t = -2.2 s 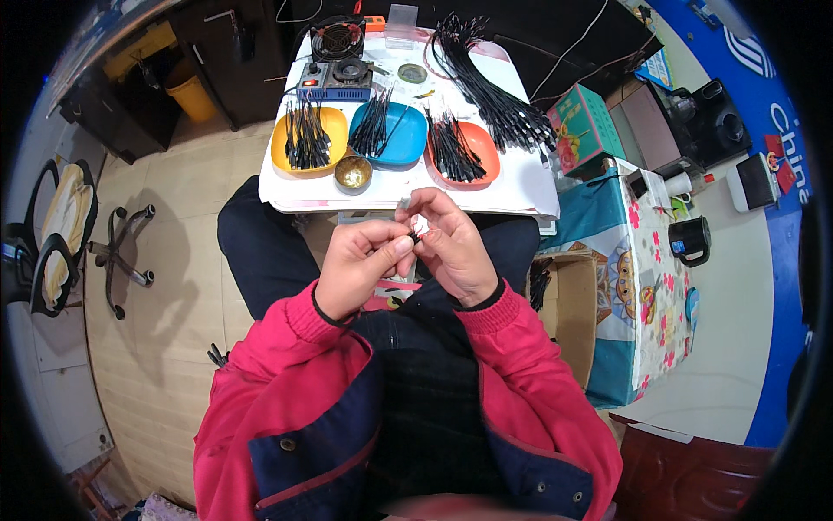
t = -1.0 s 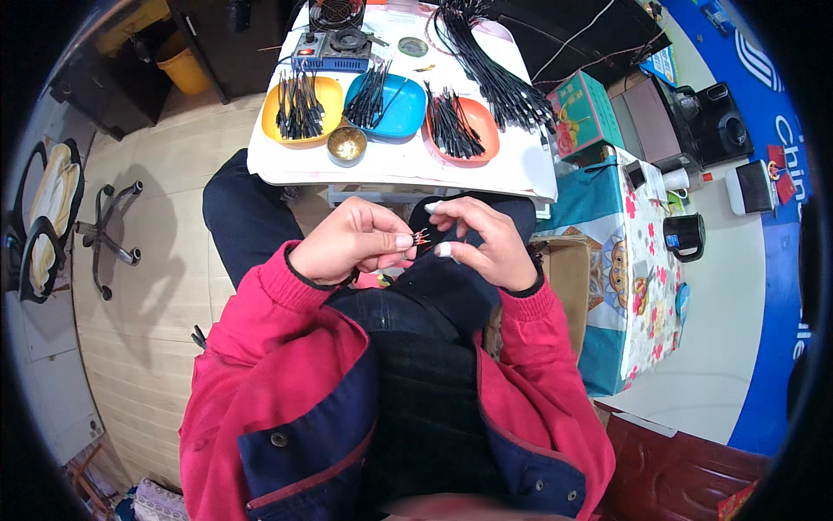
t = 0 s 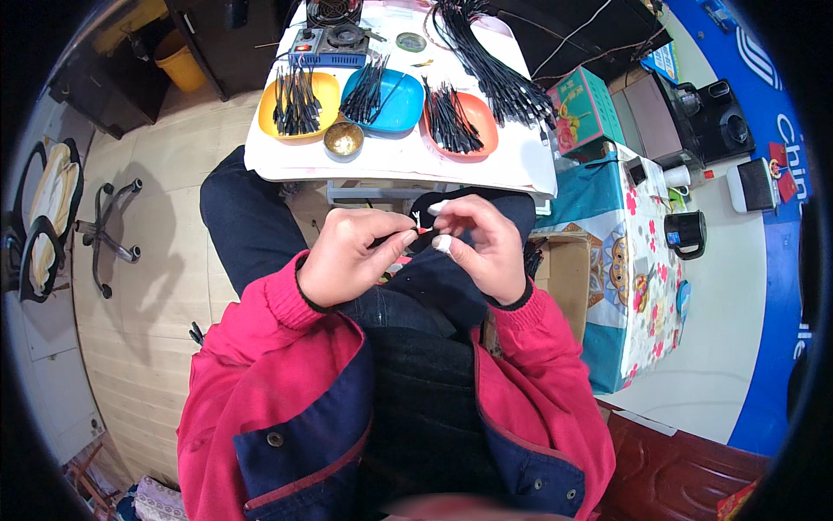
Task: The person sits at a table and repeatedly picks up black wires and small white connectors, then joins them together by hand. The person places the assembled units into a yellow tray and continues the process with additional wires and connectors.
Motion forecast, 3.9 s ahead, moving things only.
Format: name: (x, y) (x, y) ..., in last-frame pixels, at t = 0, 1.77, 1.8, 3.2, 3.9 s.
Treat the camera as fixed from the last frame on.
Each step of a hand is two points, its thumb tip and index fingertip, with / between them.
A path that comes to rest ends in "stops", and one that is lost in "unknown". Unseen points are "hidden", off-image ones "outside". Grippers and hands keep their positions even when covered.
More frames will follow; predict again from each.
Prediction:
black multi-head cable bundle: (416, 231) (421, 243) (421, 243) (414, 250) (411, 243)
left hand: (411, 239)/(414, 230) (414, 250)/(418, 244) (413, 252)/(418, 249) (401, 248)/(413, 245) (401, 244)/(410, 241)
right hand: (440, 240)/(441, 217) (433, 254)/(439, 239) (432, 255)/(438, 237) (439, 253)/(442, 234) (430, 251)/(429, 232)

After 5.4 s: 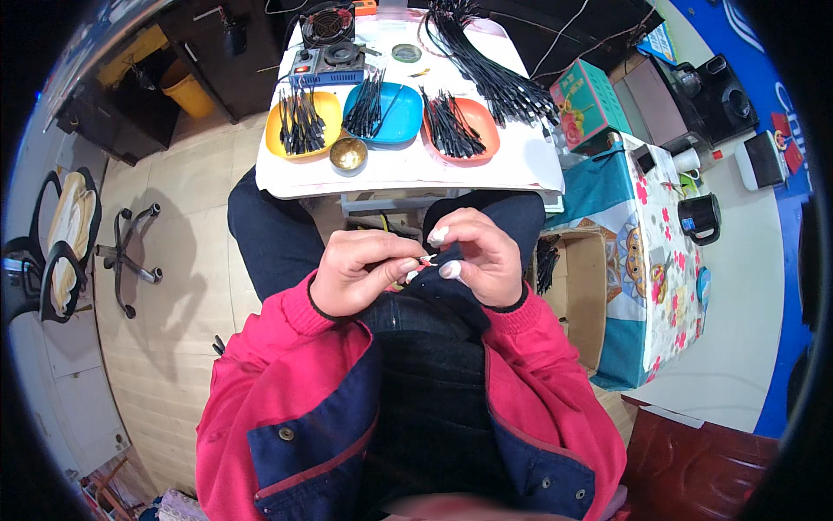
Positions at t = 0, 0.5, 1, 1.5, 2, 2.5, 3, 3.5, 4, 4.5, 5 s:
black multi-head cable bundle: (423, 260) (410, 238) (345, 152) (349, 145) (345, 140) (332, 85) (329, 59) (326, 58) (327, 58) (295, 69) (335, 162)
left hand: (414, 263)/(423, 253) (399, 240)/(404, 228) (333, 167)/(338, 162) (342, 164)/(343, 162) (338, 160)/(340, 156) (327, 89)/(328, 82) (323, 60)/(325, 54) (322, 59)/(323, 57) (322, 58)/(322, 55) (285, 77)/(285, 69) (331, 170)/(328, 158)
right hand: (443, 267)/(439, 246) (422, 243)/(421, 223) (402, 218)/(394, 222) (398, 228)/(391, 228) (404, 231)/(397, 228) (400, 237)/(402, 240) (396, 238)/(393, 238) (396, 240)/(393, 239) (400, 236)/(397, 235) (393, 251)/(392, 249) (379, 228)/(368, 205)

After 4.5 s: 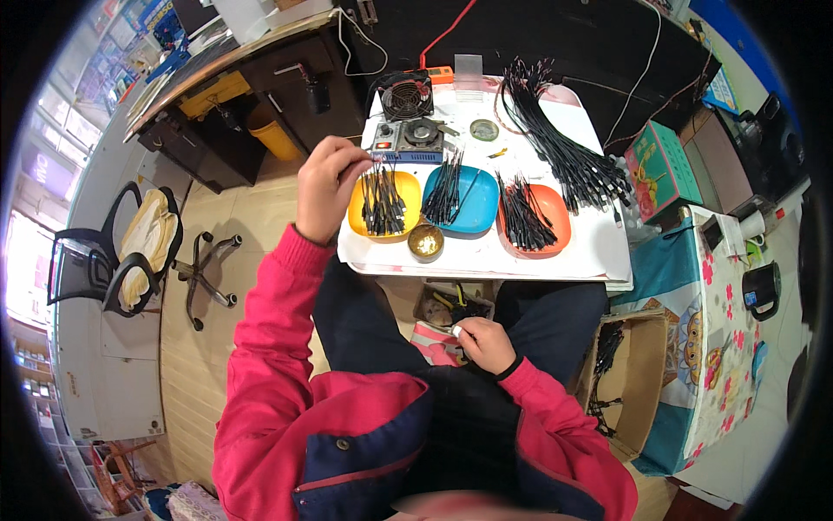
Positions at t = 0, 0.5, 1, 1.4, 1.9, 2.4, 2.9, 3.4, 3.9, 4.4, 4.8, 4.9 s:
black multi-head cable bundle: (374, 159) (407, 276) (444, 322) (718, 347) (602, 344) hidden hidden hidden hidden hidden hidden hidden
short black cable: hidden hidden hidden hidden hidden hidden hidden hidden (389, 190) (383, 182) (426, 241) (437, 248)
short black cable: (467, 193) (467, 193) (467, 193) (467, 193) (467, 193) (467, 193) (467, 193) (467, 193) (470, 200) (478, 199) (481, 272) (474, 286)
left hand: (365, 166)/(364, 158) (403, 282)/(400, 272) (427, 269)/(442, 267) (464, 297)/(477, 281) (481, 308)/(490, 301) (476, 296)/(482, 293) (383, 198)/(375, 181) (399, 178)/(386, 181) (396, 197)/(388, 201) (382, 179)/(379, 169) (425, 239)/(438, 236) (434, 252)/(445, 250)
right hand: (460, 333)/(459, 329) (445, 324)/(437, 302) (441, 348)/(444, 325) (684, 380)/(678, 372) (596, 348)/(599, 355) (601, 328)/(605, 330) (574, 346)/(571, 362) (489, 276)/(496, 282) (474, 190)/(478, 196) (486, 191)/(495, 189) (486, 281)/(488, 274) (479, 291)/(480, 283)

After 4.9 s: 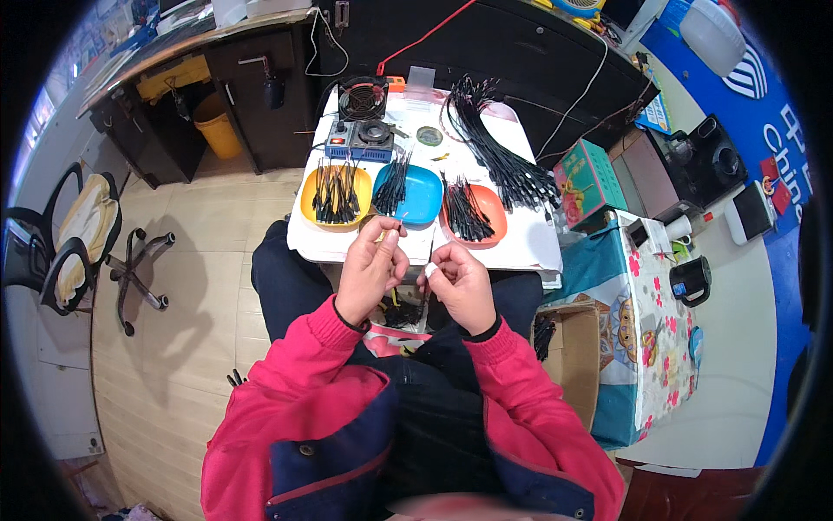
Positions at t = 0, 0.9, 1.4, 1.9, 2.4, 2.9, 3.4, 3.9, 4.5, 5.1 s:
short black cable: (394, 229) (418, 264) (430, 276) (432, 279) (434, 286) (433, 284) (429, 279) (430, 278) (433, 281) (445, 308)
short black cable: (429, 263) (422, 276) (437, 278) (437, 281) (438, 287) (437, 284) (433, 278) (434, 278) (437, 280) (447, 310)
left hand: (392, 232)/(402, 232) (416, 261)/(423, 256) (425, 274)/(431, 275) (426, 279)/(433, 279) (427, 285)/(432, 289) (427, 287)/(431, 282) (424, 284)/(419, 283) (422, 282)/(424, 280) (428, 287)/(426, 287) (438, 311)/(441, 311)
right hand: (431, 271)/(432, 264) (428, 283)/(434, 276) (443, 277)/(442, 265) (447, 276)/(449, 266) (447, 279)/(446, 269) (447, 278)/(446, 270) (438, 278)/(438, 265) (444, 276)/(440, 266) (454, 280)/(455, 270) (459, 296)/(454, 290)

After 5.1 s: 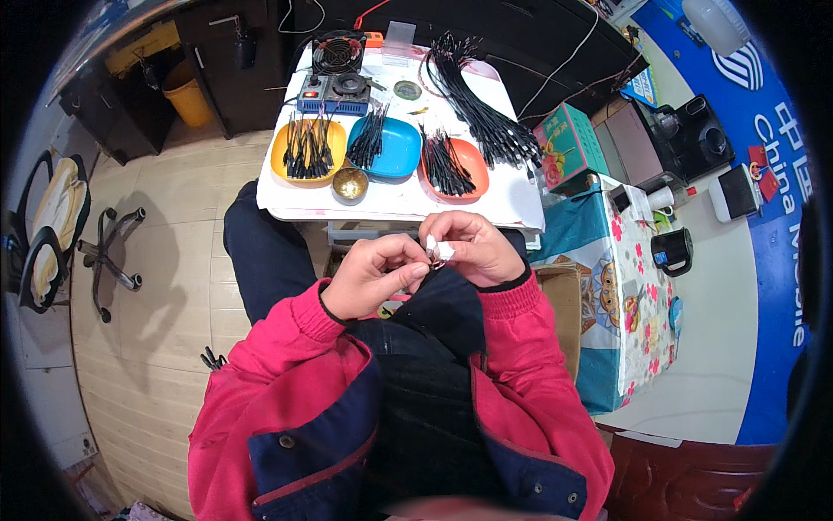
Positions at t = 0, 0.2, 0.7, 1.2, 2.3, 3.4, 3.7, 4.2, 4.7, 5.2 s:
short black cable: (428, 264) (428, 266) (426, 258) (421, 250) (397, 209) (410, 216) (413, 225) (413, 231) (407, 223) (398, 243)
short black cable: (432, 264) (432, 266) (431, 257) (425, 250) (398, 210) (412, 215) (416, 224) (414, 230) (408, 222) (406, 212)
short black cable: hidden hidden hidden hidden (458, 172) (419, 217) (419, 224) (415, 229) (410, 222) (406, 212)
left hand: (421, 267)/(424, 267) (420, 270)/(423, 270) (420, 260)/(423, 259) (412, 246)/(421, 250) (393, 211)/(402, 210) (407, 221)/(412, 212) (405, 228)/(418, 227) (407, 239)/(416, 244) (404, 227)/(411, 232) (396, 247)/(400, 242)
right hand: (443, 250)/(438, 244) (440, 253)/(435, 247) (446, 241)/(439, 232) (433, 249)/(434, 236) (466, 158)/(471, 160) (426, 217)/(430, 210) (431, 220)/(426, 213) (434, 206)/(422, 193) (486, 141)/(489, 140) (481, 134)/(488, 131)

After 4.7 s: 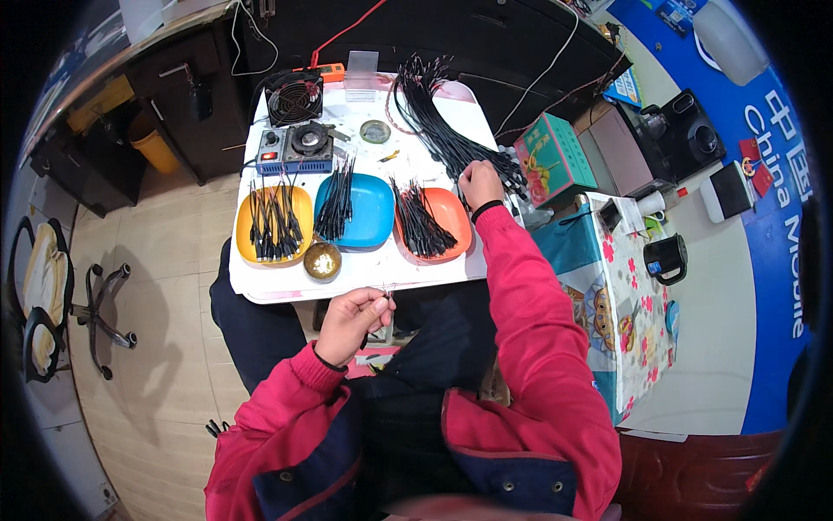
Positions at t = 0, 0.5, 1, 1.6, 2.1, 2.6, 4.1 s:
short black cable: (387, 298) (381, 304) (379, 283) (325, 312) (364, 325) (374, 329) (388, 338)
short black cable: (388, 297) (384, 290) (379, 283) (327, 308) (367, 322) (375, 327) (391, 337)
short black cable: (389, 297) (384, 290) (379, 283) (329, 306) (367, 322) (377, 326) (391, 337)
long black USB cable: (462, 163) (464, 151) (511, 172) (371, 319) (390, 319) (384, 331) (393, 339)
left hand: (384, 303)/(392, 307) (380, 309)/(383, 303) (389, 247)/(404, 243) (326, 316)/(341, 314) (362, 333)/(373, 328) (370, 335)/(379, 331) (384, 348)/(393, 347)
right hand: (465, 175)/(469, 174) (460, 165)/(467, 160) (513, 173)/(516, 171) (381, 324)/(374, 312) (399, 324)/(407, 321) (395, 329)/(393, 323) (404, 322)/(399, 324)

